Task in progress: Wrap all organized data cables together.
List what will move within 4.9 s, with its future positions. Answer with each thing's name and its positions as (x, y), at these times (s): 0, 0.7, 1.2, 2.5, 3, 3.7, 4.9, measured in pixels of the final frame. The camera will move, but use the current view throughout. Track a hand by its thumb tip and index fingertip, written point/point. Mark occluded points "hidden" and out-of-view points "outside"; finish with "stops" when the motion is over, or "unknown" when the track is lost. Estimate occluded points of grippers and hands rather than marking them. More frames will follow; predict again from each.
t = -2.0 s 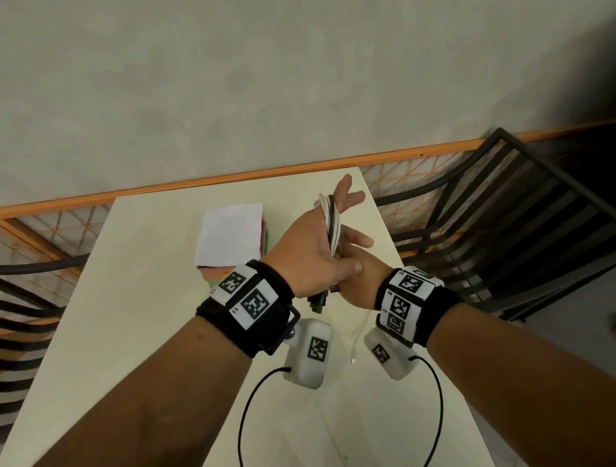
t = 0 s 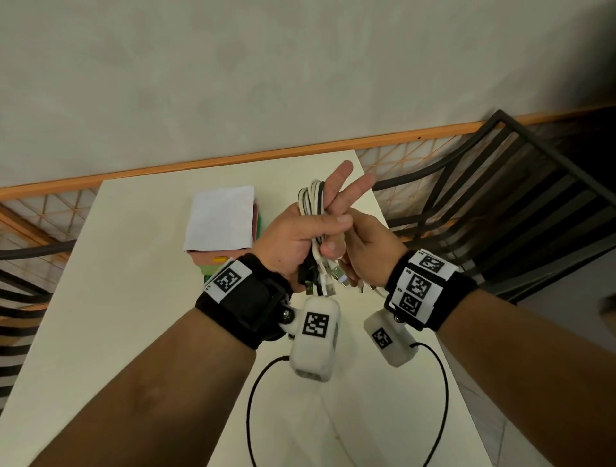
bundle of white and black data cables: (315, 231) (308, 240) (317, 256) (313, 246) (302, 274) (323, 258) (304, 223)
left hand: (351, 222)/(358, 171) (337, 250)/(327, 188) (350, 307)/(333, 224) (338, 269)/(339, 190) (343, 331)/(327, 237) (335, 301)/(372, 260) (323, 239)/(341, 184)
right hand: (330, 216)/(322, 235) (315, 293)/(318, 296) (328, 283)/(343, 294) (312, 298)/(306, 291) (317, 303)/(327, 317) (331, 210)/(345, 234) (303, 285)/(314, 299)

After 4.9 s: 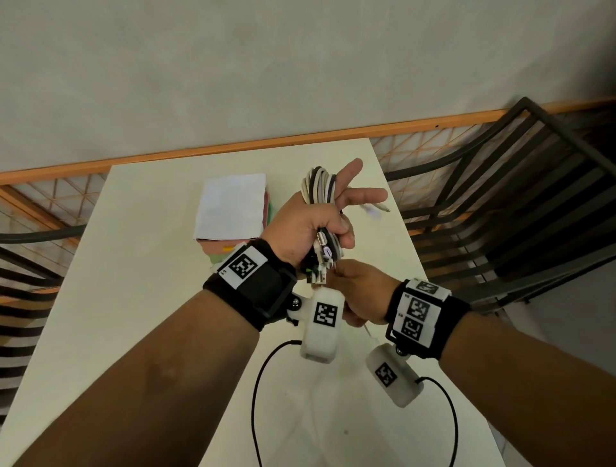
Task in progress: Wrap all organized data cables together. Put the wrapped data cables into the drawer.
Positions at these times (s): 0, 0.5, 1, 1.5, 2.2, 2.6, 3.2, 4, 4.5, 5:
bundle of white and black data cables: (321, 214) (317, 243) (332, 249) (336, 244) (334, 245) (336, 256) (334, 257) (279, 267) (275, 271) (272, 279)
green drawer with yellow handle: (220, 258) (220, 258) (220, 258) (220, 258) (220, 258) (220, 258) (220, 258) (231, 257) (228, 268) (236, 267)
left hand: (342, 231)/(362, 172) (359, 237)/(341, 210) (348, 275)/(366, 268) (352, 244)/(353, 246) (327, 227)/(334, 237) (333, 234)/(340, 243) (343, 261)/(334, 264) (235, 260)/(240, 263) (229, 285)/(234, 288) (244, 273)/(244, 257)
right hand: (317, 278)/(328, 294) (340, 287)/(344, 296) (334, 217)/(322, 207) (332, 187)/(334, 223) (356, 196)/(336, 208) (334, 206)/(339, 244) (337, 202)/(357, 242) (277, 225)/(307, 256) (271, 229)/(300, 261) (268, 238)/(298, 268)

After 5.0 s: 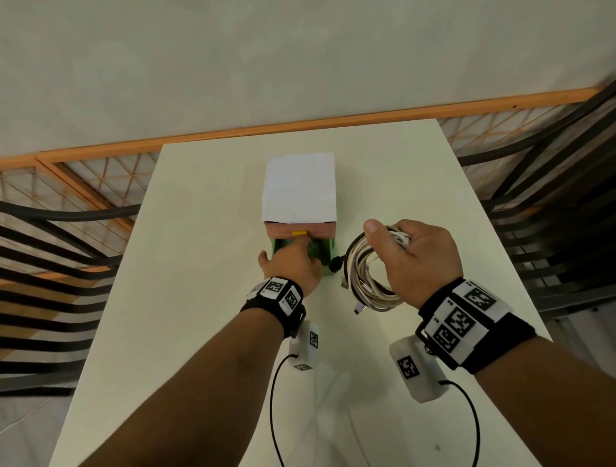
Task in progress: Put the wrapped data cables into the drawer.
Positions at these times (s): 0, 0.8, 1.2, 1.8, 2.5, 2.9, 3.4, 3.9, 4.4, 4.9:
bundle of white and black data cables: (372, 271) (319, 272) (300, 262) (296, 256) (301, 251) (303, 254) (305, 250) stops
left hand: (314, 261)/(311, 245) (305, 264)/(315, 273) (297, 259)/(286, 258) (296, 262)/(295, 253) (292, 265)/(289, 255) (294, 263)/(290, 255) (302, 272)/(291, 253) (299, 277)/(295, 276) (298, 281)/(294, 281) (296, 307)/(302, 267)
right hand: (370, 221)/(401, 258) (328, 218)/(328, 254) (314, 236)/(320, 247) (306, 253)/(312, 255) (292, 253)/(306, 242) (306, 276)/(305, 242) (315, 266)/(317, 259) (330, 276)/(322, 257) (325, 289)/(317, 254) (325, 286)/(315, 250)

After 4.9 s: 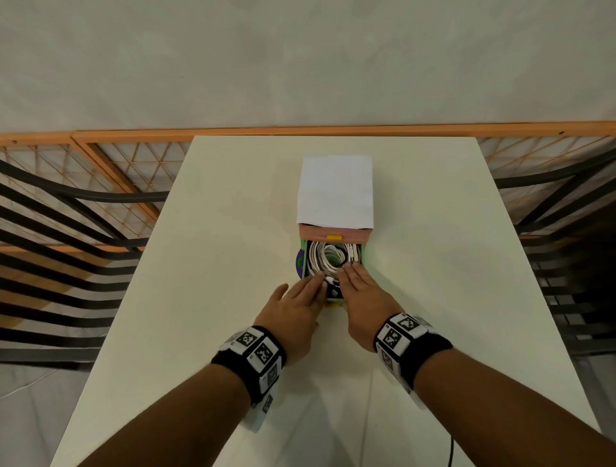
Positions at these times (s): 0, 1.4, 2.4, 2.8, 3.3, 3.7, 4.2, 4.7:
left hand: (315, 320)/(325, 279) (307, 339)/(329, 295) (311, 312)/(295, 219) (319, 299)/(312, 225) (328, 291)/(306, 222) (327, 291)/(308, 224) (324, 293)/(309, 225) (327, 293)/(298, 219)
right hand: (347, 302)/(340, 263) (337, 309)/(334, 272) (355, 320)/(382, 228) (349, 312)/(371, 224) stops

